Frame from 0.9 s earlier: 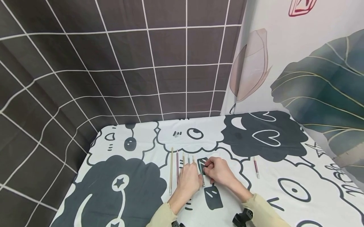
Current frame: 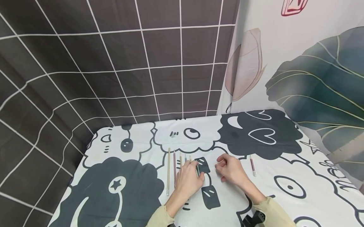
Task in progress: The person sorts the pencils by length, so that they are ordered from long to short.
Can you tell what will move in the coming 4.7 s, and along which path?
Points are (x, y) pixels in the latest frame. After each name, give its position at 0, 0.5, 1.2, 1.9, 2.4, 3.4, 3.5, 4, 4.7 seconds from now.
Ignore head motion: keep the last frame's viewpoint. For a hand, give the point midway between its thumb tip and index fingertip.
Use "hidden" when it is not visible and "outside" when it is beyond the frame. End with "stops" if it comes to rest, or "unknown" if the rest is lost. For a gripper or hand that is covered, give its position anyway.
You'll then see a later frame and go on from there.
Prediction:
short red pencil with silver end: (253, 166) hidden hidden hidden hidden hidden hidden (248, 167) (243, 168)
right hand: (220, 165) (234, 161) (247, 160) (256, 161) (257, 163) (257, 165) (257, 165) (252, 164) (246, 164)

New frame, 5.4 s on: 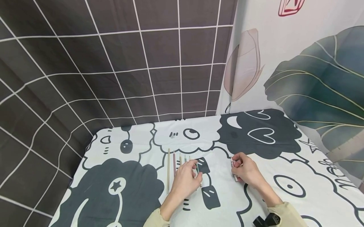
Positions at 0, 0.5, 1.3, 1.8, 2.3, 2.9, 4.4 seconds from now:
short red pencil with silver end: (234, 170) (229, 171) (220, 172) (215, 174) (211, 174) (209, 173) (206, 175)
right hand: (237, 166) (232, 168) (223, 168) (217, 169) (213, 170) (211, 170) (210, 173)

